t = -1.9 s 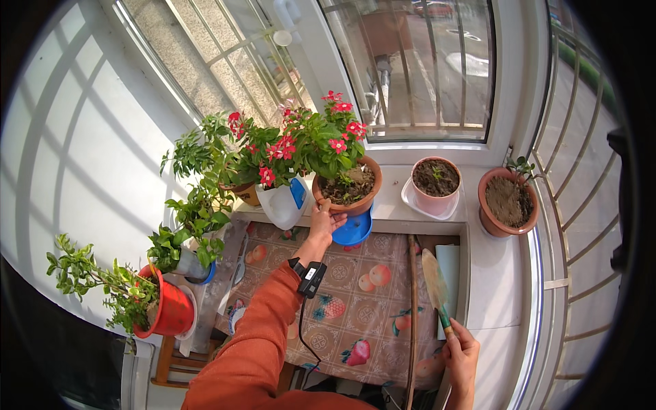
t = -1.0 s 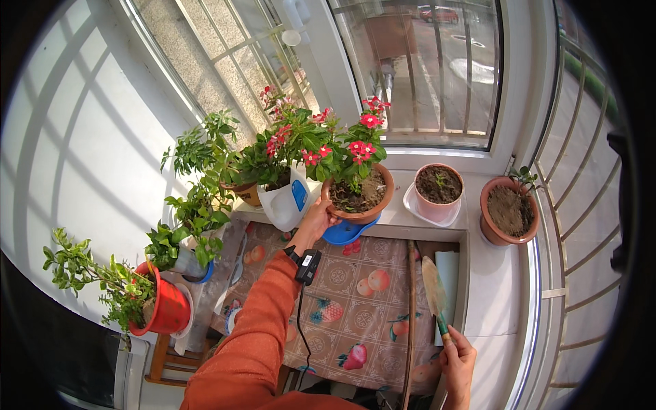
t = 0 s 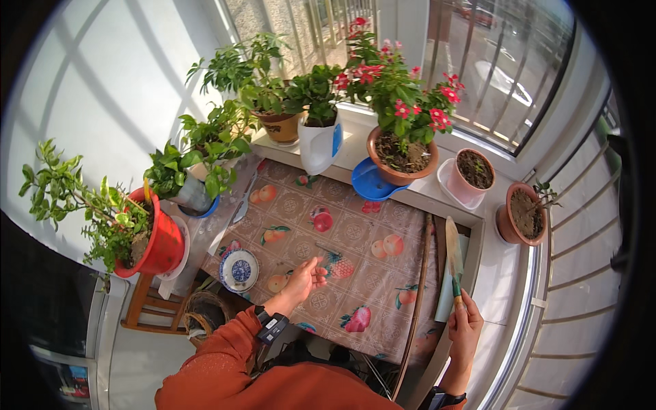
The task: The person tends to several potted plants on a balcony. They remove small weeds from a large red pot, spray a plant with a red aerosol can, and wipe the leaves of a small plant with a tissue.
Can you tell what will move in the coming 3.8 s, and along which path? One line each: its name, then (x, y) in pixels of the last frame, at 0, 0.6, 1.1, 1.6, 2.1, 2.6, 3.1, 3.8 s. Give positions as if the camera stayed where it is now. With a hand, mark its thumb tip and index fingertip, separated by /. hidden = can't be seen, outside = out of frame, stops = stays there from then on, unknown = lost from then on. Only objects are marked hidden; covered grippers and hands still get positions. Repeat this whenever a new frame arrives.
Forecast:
garden trowel with green handle: (455, 266) (372, 233) (230, 262) (146, 263) (284, 350) (324, 330) hidden hidden
stack of wicker baskets: (210, 316) (210, 316) (210, 316) (210, 316) (210, 316) (210, 316) (210, 316) (254, 347)
left hand: (313, 257)/(321, 259) (250, 299)/(261, 298) (224, 309)/(234, 304) (204, 341)/(214, 335) (203, 361)/(213, 357) (207, 376)/(215, 374) (210, 373)/(218, 371) (204, 378)/(213, 376)
right hand: (459, 303)/(459, 290) (384, 268)/(385, 255) (254, 302)/(256, 292) (164, 275)/(172, 268) (300, 365)/(299, 363) (326, 338)/(325, 338) (255, 334)/(263, 330) (288, 365)/(289, 359)

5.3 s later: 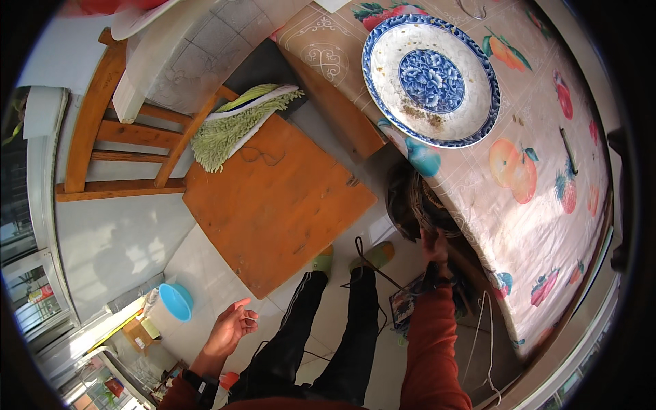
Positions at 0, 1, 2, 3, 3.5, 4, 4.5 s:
stack of wicker baskets: (425, 205) (394, 267) hidden hidden hidden hidden hidden
left hand: (239, 308)/(248, 300) (155, 293)/(174, 280) unknown
right hand: (440, 228)/(434, 221) (421, 287)/(404, 274) unknown

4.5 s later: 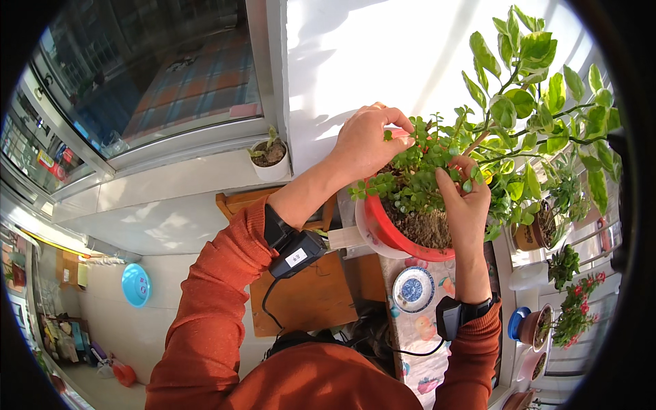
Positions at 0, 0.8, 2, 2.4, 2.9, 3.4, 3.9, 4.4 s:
left hand: (408, 141)/(405, 132) (432, 165)/(429, 151) (376, 202)/(373, 165) (391, 181)/(393, 163) (426, 175)/(436, 163) (426, 150)/(429, 139) (427, 157)/(448, 133) (407, 156)/(412, 135)
right hand: (442, 172)/(448, 160) (442, 180)/(444, 166) (459, 173)/(464, 168) (467, 184)/(473, 173) (453, 167)/(458, 162) (451, 174)/(456, 165) (450, 168)/(458, 144) (458, 163)/(460, 159)

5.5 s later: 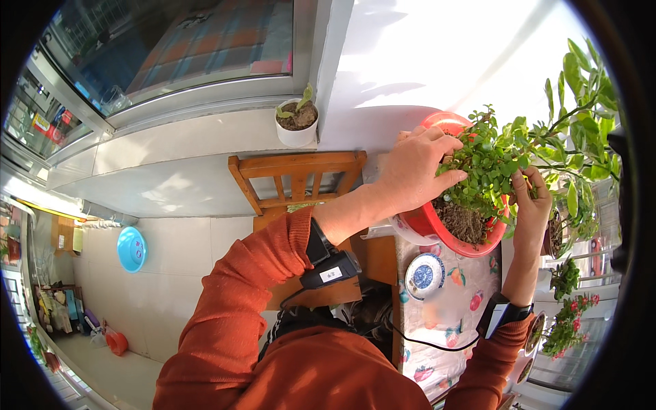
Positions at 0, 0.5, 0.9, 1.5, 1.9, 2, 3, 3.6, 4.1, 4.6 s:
left hand: (460, 179)/(459, 149) (478, 170)/(477, 141) (470, 163)/(466, 138) (469, 168)/(463, 133) (463, 167)/(460, 132) (460, 168)/(458, 132) (438, 179)/(432, 133) (410, 179)/(402, 130) (371, 194)/(359, 151) (337, 199)/(339, 184)
right hand: (516, 170)/(515, 167) (503, 168)/(508, 163) (512, 201)/(521, 187) (508, 175)/(514, 149) (529, 215)/(531, 203) (524, 220)/(526, 208) (507, 226)/(509, 216) (502, 239)/(506, 228) (493, 251)/(494, 242) (489, 279)/(486, 276)

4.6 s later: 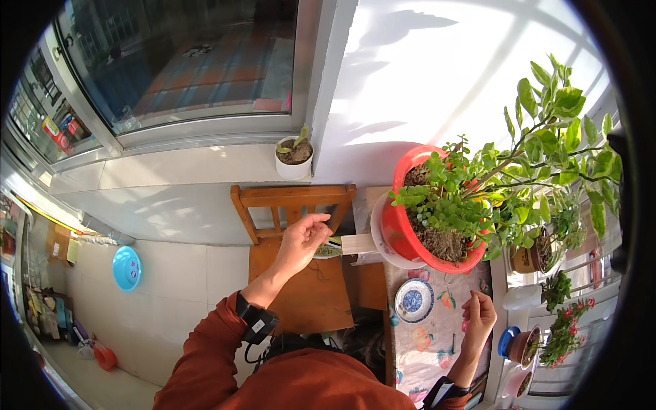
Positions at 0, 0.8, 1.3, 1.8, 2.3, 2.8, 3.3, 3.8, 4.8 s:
short wooden stick: hidden (435, 172) (447, 136) (415, 174) (477, 276) (469, 254) (475, 233) (476, 209) (474, 219)
left hand: (328, 226)/(331, 213) (429, 183)/(437, 175) (443, 154)/(445, 149) (432, 191)/(444, 171) (457, 269)/(472, 258) (386, 217)/(386, 198) (414, 208)/(426, 195) (452, 181)/(454, 175) (453, 186)/(451, 172)
right hand: (474, 295)/(471, 292) (461, 299)/(458, 296) (457, 295)/(454, 292) (465, 301)/(467, 296) (458, 280)/(474, 265) (462, 255)/(467, 251) (476, 231)/(480, 227) (472, 209)/(475, 206) (472, 216)/(475, 216)

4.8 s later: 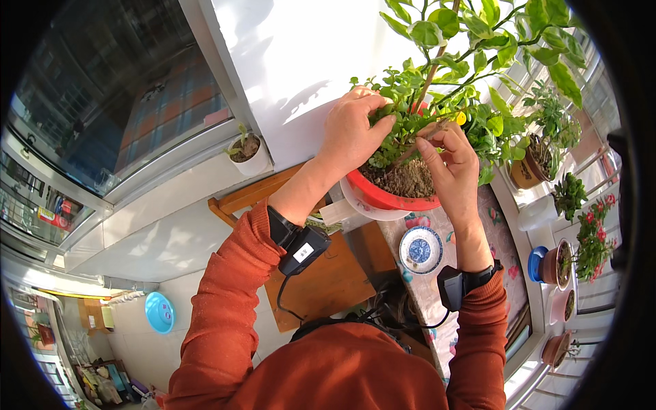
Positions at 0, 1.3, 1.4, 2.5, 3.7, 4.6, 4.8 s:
short wooden stick: (418, 145) (409, 129) (409, 127) (423, 130) (393, 135) stops
left hand: (390, 120)/(385, 107) (377, 124)/(381, 108) (377, 125)/(382, 110) (374, 117)/(378, 111) (380, 113)/(382, 106) (384, 119)/(387, 106) (382, 113)/(385, 97)
right hand: (420, 142)/(425, 141) (411, 122)/(412, 117) (411, 121)/(412, 116) (427, 119)/(426, 117) (391, 139)/(395, 146) (393, 144)/(396, 150) (393, 147)/(397, 151)

